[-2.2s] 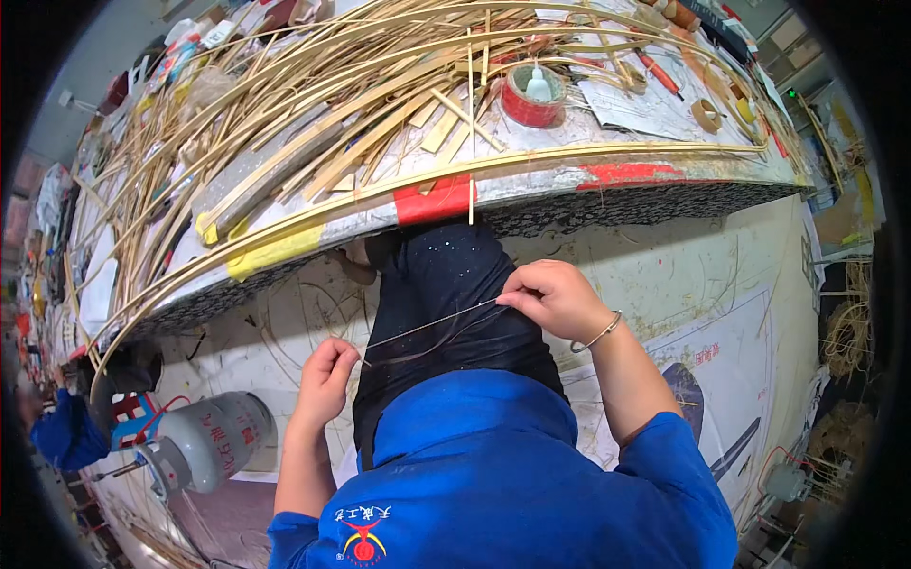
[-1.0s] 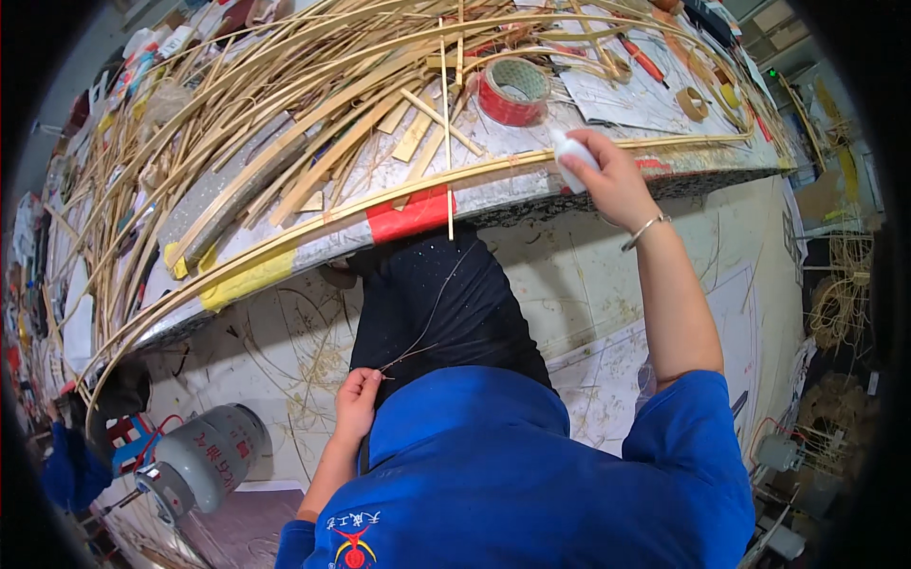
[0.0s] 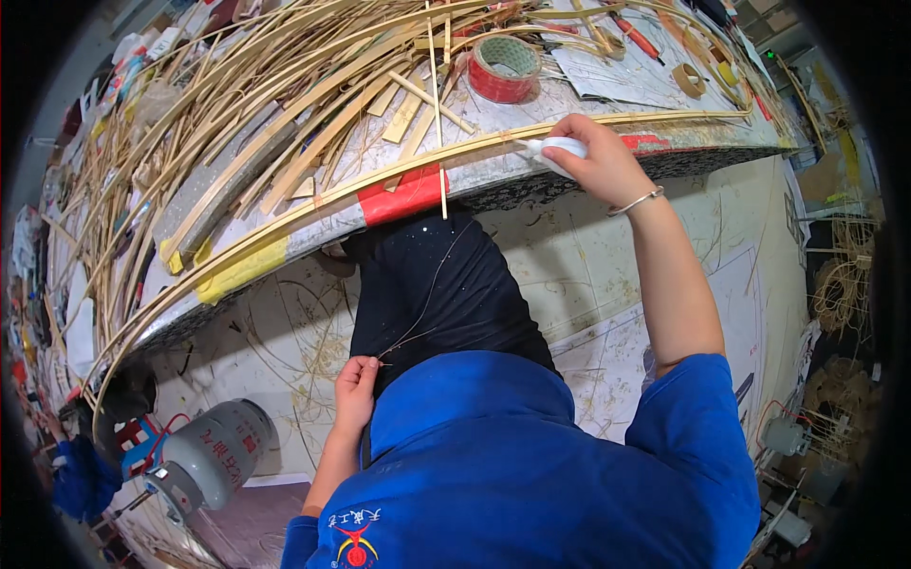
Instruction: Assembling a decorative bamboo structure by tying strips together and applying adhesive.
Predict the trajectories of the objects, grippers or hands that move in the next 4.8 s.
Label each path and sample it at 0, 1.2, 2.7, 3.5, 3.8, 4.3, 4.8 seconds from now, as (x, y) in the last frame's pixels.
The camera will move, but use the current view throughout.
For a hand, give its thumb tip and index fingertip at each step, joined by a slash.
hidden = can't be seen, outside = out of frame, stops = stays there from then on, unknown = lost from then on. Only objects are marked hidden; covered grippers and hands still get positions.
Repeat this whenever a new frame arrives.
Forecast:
thin tan binding string: (424, 310) (343, 373) (353, 347) (351, 347) (363, 322) (424, 326) (407, 310)
small white glue bottle: (557, 152) (508, 60) stops
left hand: (374, 361)/(379, 367) (316, 381)/(326, 369) (246, 437)/(227, 430) (303, 382)/(305, 385) (269, 399)/(273, 401) (300, 413)/(303, 413) (223, 355)/(217, 350)
right hand: (549, 153)/(557, 141) (371, 374)/(366, 359) (387, 341)/(405, 328) (381, 336)/(396, 329) (414, 289)/(432, 287) (449, 340)/(448, 311) (457, 288)/(456, 307)

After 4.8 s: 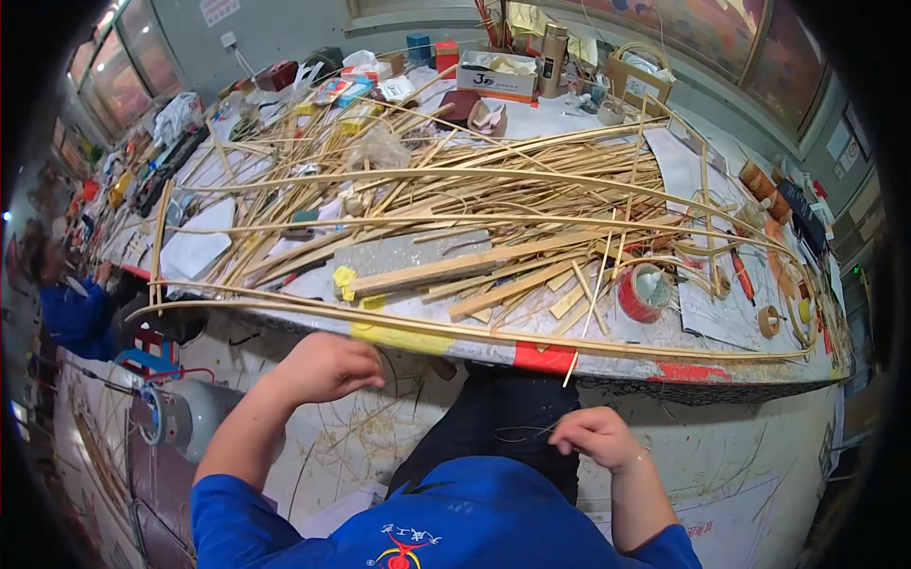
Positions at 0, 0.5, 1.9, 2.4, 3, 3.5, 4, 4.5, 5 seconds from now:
thin tan binding string: (524, 431) (529, 411) (398, 416) (325, 443) (338, 444) (347, 436) (332, 457) (322, 460) (319, 459)
left hand: (381, 387)/(374, 380) outside (257, 402)/(283, 430) (227, 378)/(233, 385) (186, 411)/(193, 413) (271, 417)/(287, 427) (233, 389)/(238, 390) (182, 407)/(190, 399) (193, 408)/(190, 415)
right hand: (563, 432)/(554, 443) (528, 441)/(521, 445) (492, 417)/(494, 412) (370, 473)/(364, 481) (441, 459)/(444, 455) (386, 427)/(374, 433) (386, 479)/(377, 488) (391, 475)/(383, 485) (395, 472)/(383, 477)

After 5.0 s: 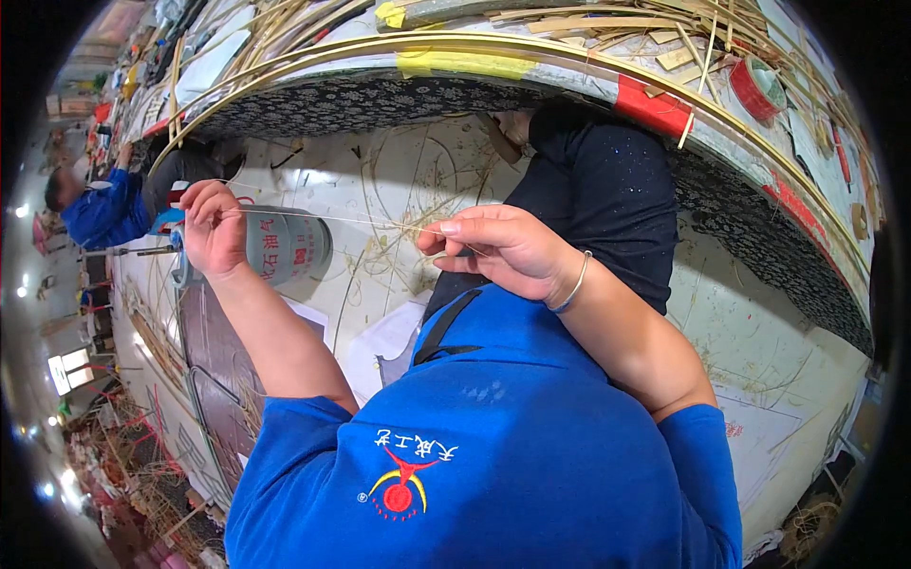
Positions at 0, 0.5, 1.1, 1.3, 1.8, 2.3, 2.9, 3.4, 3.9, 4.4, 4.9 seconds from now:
thin tan binding string: (342, 219) (338, 216) (451, 188) (497, 206) (541, 189) (583, 173) (738, 188) (780, 175) hidden hidden hidden
long curved bamboo strip frame: (541, 48) (541, 48) (541, 48) (541, 48) (541, 48) (541, 48) (589, 73) (622, 55) (675, 68) (675, 99) (610, 90)
left hand: (186, 196)/(182, 206) (164, 210)/(185, 178) (318, 173)/(337, 172) (372, 167)/(388, 167) (495, 199)/(505, 204) (434, 114)/(439, 109) (429, 68)/(427, 50) (419, 41)/(415, 26) (465, 27)/(459, 12) (511, 59)/(507, 41) (538, 76)/(532, 59)
right hand: (451, 226)/(432, 237) (453, 224)/(449, 241) (630, 150)/(622, 185) (605, 204)/(612, 224) (496, 227)/(483, 175) (603, 153)/(601, 159) (790, 170)/(787, 169) (813, 161)/(811, 162) (840, 194)/(839, 194) (832, 216)/(831, 217) (827, 244)/(825, 242)

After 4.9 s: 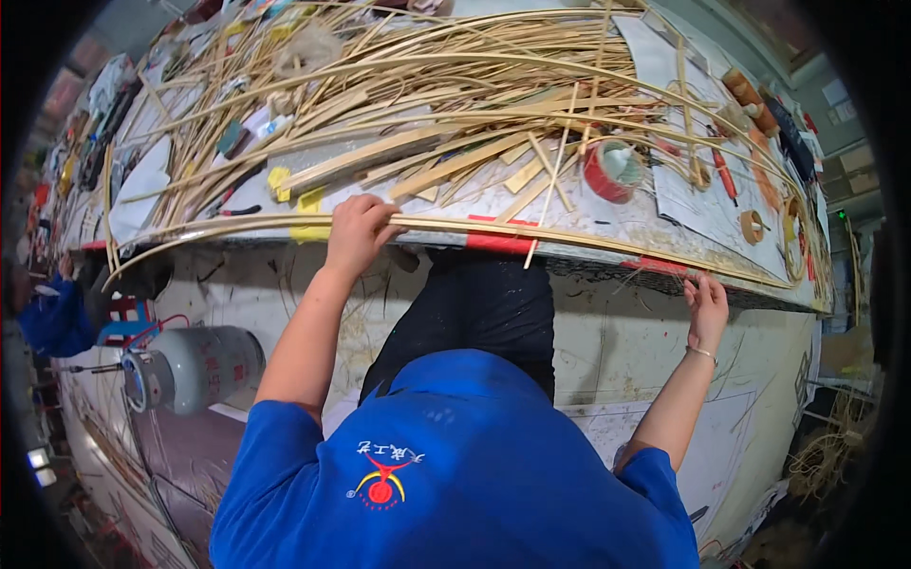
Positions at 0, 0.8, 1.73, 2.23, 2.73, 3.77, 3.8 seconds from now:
thin tan binding string: hidden (421, 338) hidden hidden (328, 262) (376, 286) (374, 284)
long curved bamboo strip frame: (463, 226) (347, 222) (303, 246) (302, 253) (323, 220) (394, 214) (393, 213)
blue plastic stool: hidden (401, 372) hidden hidden (416, 342) hidden hidden
left hand: (401, 228)/(395, 213) (372, 412)/(374, 419) unknown
right hand: (705, 278)/(702, 276) (433, 360)/(431, 359) (389, 230)/(386, 225) (389, 242)/(385, 234) (347, 264)/(341, 256) (389, 245)/(385, 252) (390, 237)/(385, 245)

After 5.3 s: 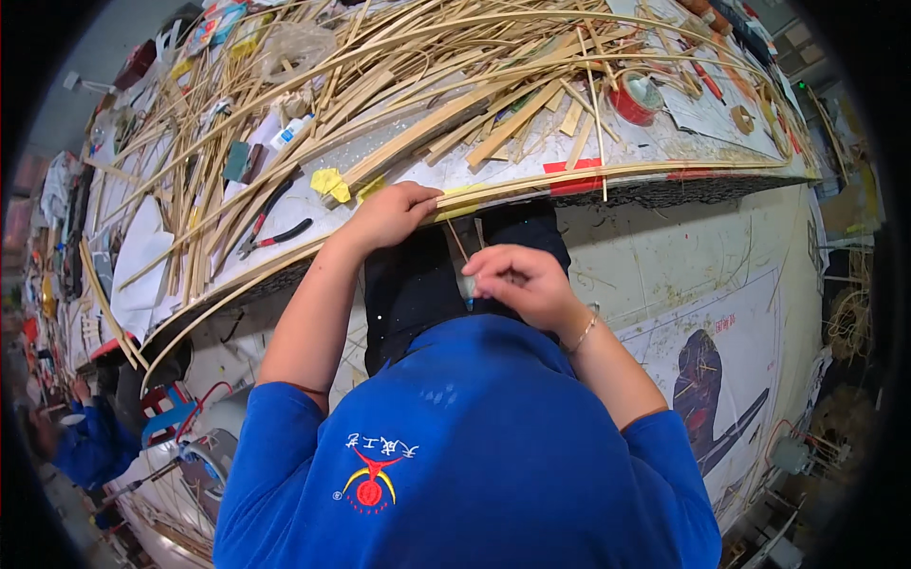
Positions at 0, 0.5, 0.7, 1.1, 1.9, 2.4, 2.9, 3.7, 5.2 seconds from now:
thin tan binding string: (458, 242) (448, 203) (445, 198) (439, 201) (456, 230) (449, 210) (441, 245) (455, 220) (439, 209)
right hand: (485, 287)/(484, 285) (450, 212)/(458, 194) (446, 204)/(449, 193) (442, 199)/(442, 197) (465, 250)/(457, 244) (447, 171)/(442, 185) (459, 192)/(448, 196) (460, 240)/(452, 225) (448, 207)/(442, 206)

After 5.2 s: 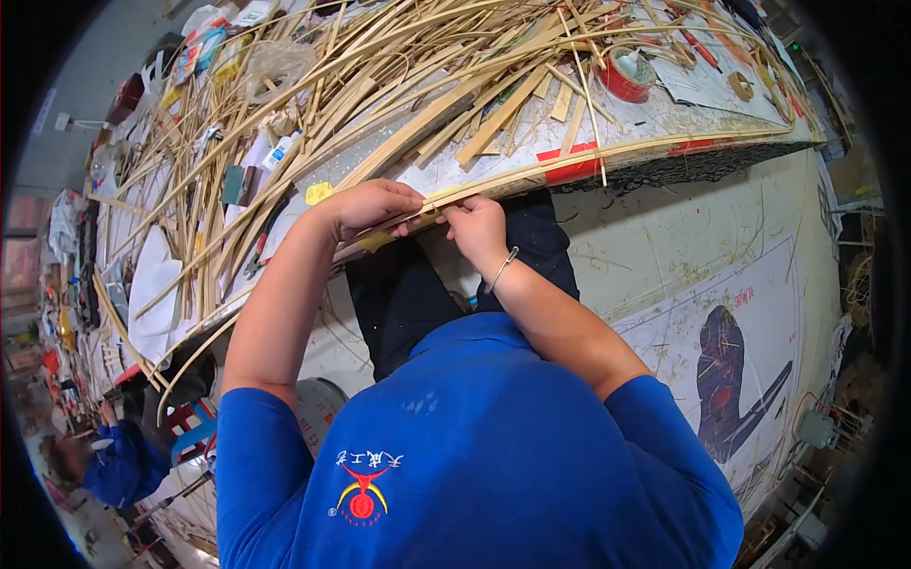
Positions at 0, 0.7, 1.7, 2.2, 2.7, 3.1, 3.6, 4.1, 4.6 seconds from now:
thin tan binding string: (434, 211) (445, 208) (425, 190) (420, 202) (437, 228) (414, 242) (430, 215) (428, 200) (426, 198)
left hand: (419, 204)/(425, 212) (417, 209)/(431, 206) (425, 190)/(411, 187) (417, 202)/(425, 195) (411, 198)/(418, 195) (415, 202)/(420, 200) (405, 202)/(410, 197) stops
right hand: (443, 208)/(438, 207) (448, 214)/(448, 206) (434, 187)/(437, 175) (425, 190)/(431, 178) (451, 240)/(447, 242) (428, 246)/(431, 246) (443, 218)/(444, 229) (425, 196)/(428, 200) (465, 225)/(474, 196)

